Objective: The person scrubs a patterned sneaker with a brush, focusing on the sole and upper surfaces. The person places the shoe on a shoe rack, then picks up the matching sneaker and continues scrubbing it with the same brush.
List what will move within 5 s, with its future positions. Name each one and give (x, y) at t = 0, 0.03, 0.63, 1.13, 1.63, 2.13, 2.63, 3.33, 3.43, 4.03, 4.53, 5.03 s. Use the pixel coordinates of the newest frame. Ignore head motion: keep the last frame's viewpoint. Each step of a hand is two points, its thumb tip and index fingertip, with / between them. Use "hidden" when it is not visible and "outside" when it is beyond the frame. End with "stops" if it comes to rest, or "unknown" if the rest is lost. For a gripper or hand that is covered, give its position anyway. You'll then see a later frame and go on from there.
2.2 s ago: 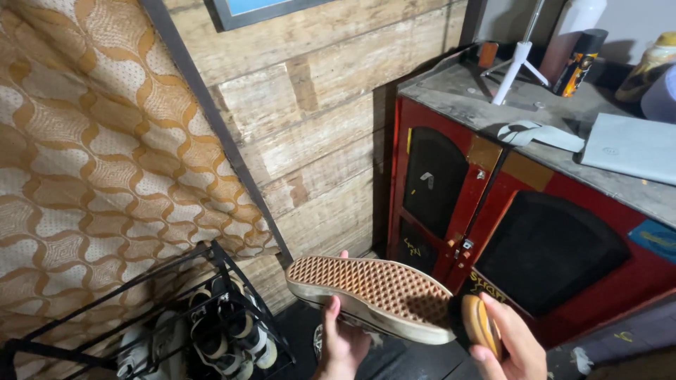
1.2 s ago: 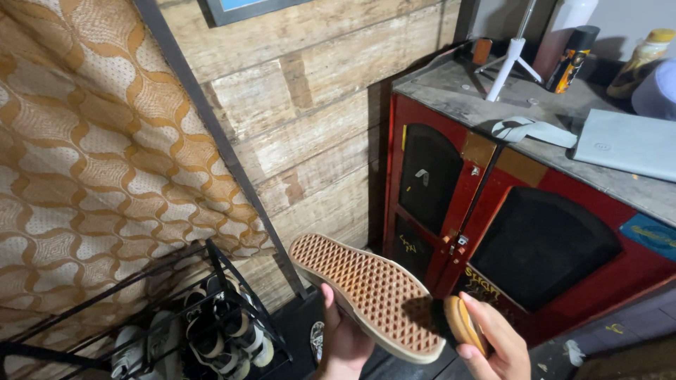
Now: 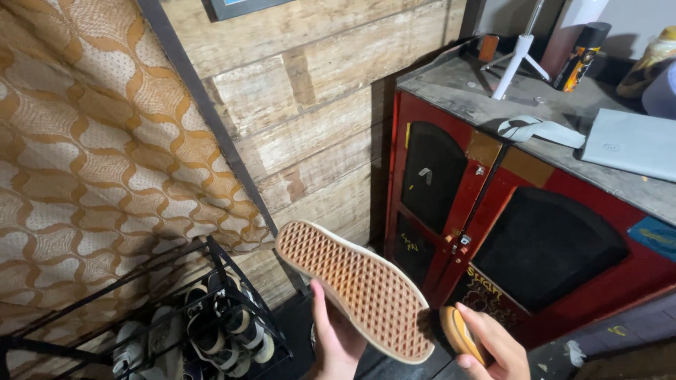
patterned sneaker with brown waffle sole: (355, 289) (355, 292) (354, 302) (357, 307) (361, 308) (397, 311) (410, 318) (428, 343) (429, 345) (422, 346) (418, 364) (417, 349)
wooden shoe brush with black bristles: (456, 334) (455, 333) (441, 318) (438, 318) (445, 327) (460, 319) (461, 319) (486, 345) (493, 345) (482, 351) (471, 341) (478, 352)
left hand: (310, 288)/(345, 264) (308, 290)/(345, 264) (319, 314)/(343, 284) (341, 326)/(357, 280) (351, 341)/(356, 284) (405, 374)/(406, 309) (406, 376)/(409, 302) (395, 361)/(403, 341) (401, 364)/(405, 346) (402, 367)/(394, 352) outside/(383, 359) (396, 379)/(386, 348)
right hand: (460, 356)/(460, 306) (459, 356)/(461, 306) (443, 338)/(444, 289) (439, 339)/(442, 290) (446, 348)/(449, 300) (461, 343)/(470, 291) (468, 345)/(467, 291) (489, 376)/(497, 317) (498, 377)/(506, 316) (482, 377)/(487, 318) (486, 369)/(471, 314) (478, 378)/(488, 320)

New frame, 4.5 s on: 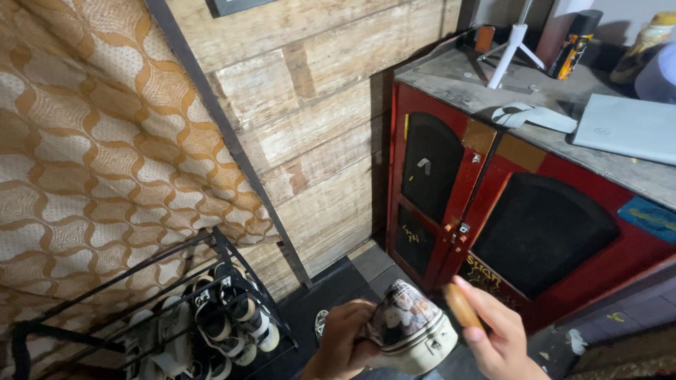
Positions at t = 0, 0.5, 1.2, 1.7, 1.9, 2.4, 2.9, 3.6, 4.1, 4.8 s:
patterned sneaker with brown waffle sole: (410, 327) (409, 315) (413, 303) (413, 307) (415, 310) (415, 320) (412, 316) (407, 306) (407, 305) (421, 290)
wooden shoe brush with black bristles: (459, 307) (466, 317) (468, 319) (472, 307) (471, 307) (473, 313) (474, 318) (477, 319) (478, 333) (470, 287)
left hand: (373, 346)/(378, 326) (388, 339)/(381, 316) (401, 325)/(383, 301) (393, 332)/(378, 307) (393, 334)/(381, 306) (393, 350)/(383, 319) (393, 338)/(375, 318) (383, 331)/(373, 307) (378, 322)/(371, 308) (409, 305)/(394, 294)
right hand: (473, 331)/(460, 283) (466, 340)/(476, 288) (461, 343)/(478, 294) (472, 324)/(478, 280) (472, 318)/(476, 277) (478, 332)/(476, 286) (476, 332)/(479, 284) (473, 335)/(477, 285) (474, 354)/(484, 302) (476, 298)/(481, 263)

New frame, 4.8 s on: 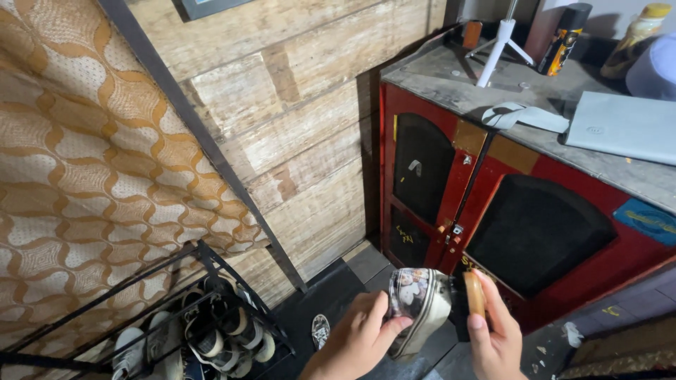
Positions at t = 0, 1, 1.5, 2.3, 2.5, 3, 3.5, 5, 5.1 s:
patterned sneaker with brown waffle sole: (418, 306) (392, 315) (384, 315) (368, 313) (367, 316) (369, 317) (368, 313) (394, 316) (392, 311)
wooden shoe brush with black bristles: (469, 301) (446, 323) (453, 349) (452, 366) (455, 335) (452, 336) (450, 335) (471, 321) (473, 320)
left hand: (406, 323)/(390, 312) (392, 310)/(391, 315) (412, 350)/(395, 333) (418, 370)/(381, 364) (416, 363)/(380, 362) (408, 359)/(381, 349) (408, 353)/(379, 344) (433, 368)/(390, 332) (428, 357)/(398, 324)
right hand: (476, 314)/(480, 274) (443, 335)/(451, 293) (450, 371)/(459, 317) outside/(450, 334) (449, 357)/(458, 308) (449, 357)/(454, 306) (446, 356)/(454, 303) (466, 342)/(475, 289) (467, 338)/(475, 289)

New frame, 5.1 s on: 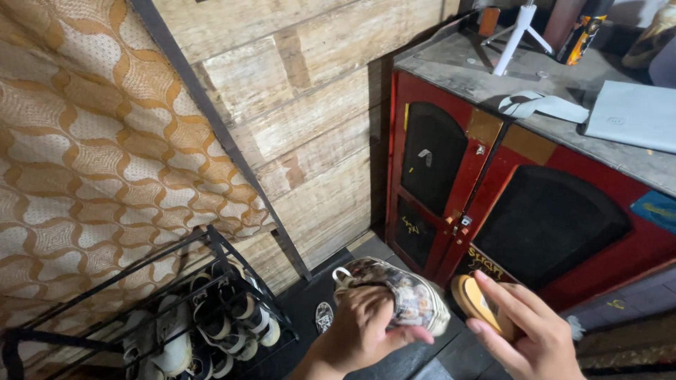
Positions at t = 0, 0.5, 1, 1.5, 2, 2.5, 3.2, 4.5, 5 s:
patterned sneaker with brown waffle sole: (398, 294) (404, 288) (396, 284) (387, 285) (391, 282) (388, 280) (384, 270) (396, 284) (391, 280)
wooden shoe brush with black bristles: (477, 306) (467, 297) (452, 301) (445, 293) (442, 307) (448, 303) (424, 311) (432, 308) (446, 315)
left hand: (432, 339)/(404, 307) (413, 311)/(391, 315) (411, 309)/(391, 321) (408, 308)/(394, 321) (403, 305)/(382, 325) (396, 303)/(385, 317) (380, 281)/(367, 306) (382, 278)/(384, 295) (381, 285)/(374, 302)
right hand: (472, 324)/(481, 276) (458, 314)/(478, 269) (440, 323)/(463, 276) (437, 318)/(453, 268) (430, 331)/(450, 284) (439, 330)/(457, 277) (417, 332)/(427, 286) (422, 330)/(447, 289) (441, 343)/(452, 291)

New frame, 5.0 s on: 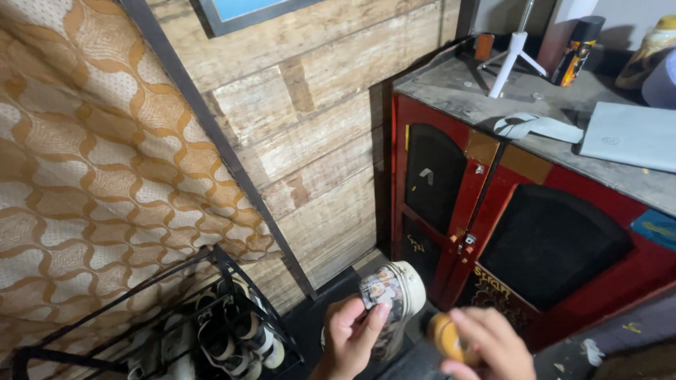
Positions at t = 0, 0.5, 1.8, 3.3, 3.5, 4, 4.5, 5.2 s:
patterned sneaker with brown waffle sole: (393, 302) (401, 306) (407, 302) (378, 302) (384, 302) (373, 296) (373, 290) (372, 289)
wooden shoe brush with black bristles: (448, 338) (430, 354) (441, 357) (434, 353) (440, 342) (432, 331) (426, 327) (425, 323)
left hand: (383, 307)/(376, 324) (383, 317)/(370, 343) (336, 374)/(382, 349) (314, 348)/(373, 295) (341, 369)/(355, 314) outside/(346, 311) (340, 377)/(346, 307) (340, 379)/(345, 304)
right hand: (443, 367)/(453, 313) (410, 369)/(434, 337) (428, 377)/(437, 331) (428, 368)/(435, 321) (438, 355)/(441, 306) (428, 346)/(432, 296) (418, 343)/(425, 294) (419, 340)/(426, 289)

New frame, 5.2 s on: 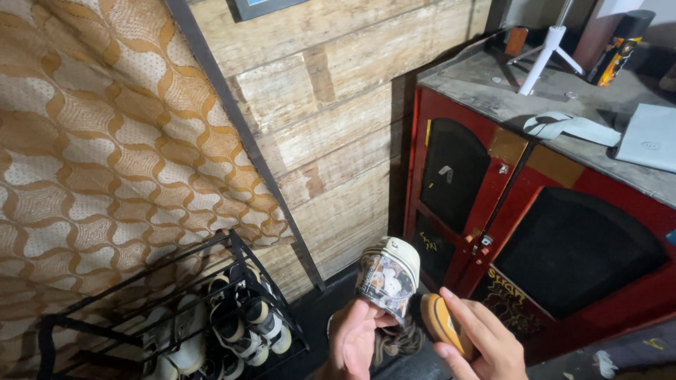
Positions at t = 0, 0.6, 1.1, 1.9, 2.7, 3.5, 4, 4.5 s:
patterned sneaker with brown waffle sole: (389, 287) (385, 287) (383, 286) (384, 289) (402, 291) (407, 291) (396, 289) (399, 303)
wooden shoe brush with black bristles: (443, 325) (442, 329) (440, 331) (439, 338) (437, 346) (427, 317) (426, 345) (434, 315)
left hand: (353, 375)/(360, 300) (351, 373)/(374, 292) (345, 377)/(353, 300) (347, 326)/(380, 299) (368, 301)/(398, 289) (396, 333)/(419, 315) (329, 362)/(374, 299) (339, 362)/(414, 294)
right hand: (436, 342)/(444, 290) (436, 347)/(441, 293) (434, 348)/(438, 295) (435, 361)/(436, 306) (420, 365)/(438, 324) (417, 340)/(431, 293) (414, 357)/(425, 320) (419, 332)/(438, 289)

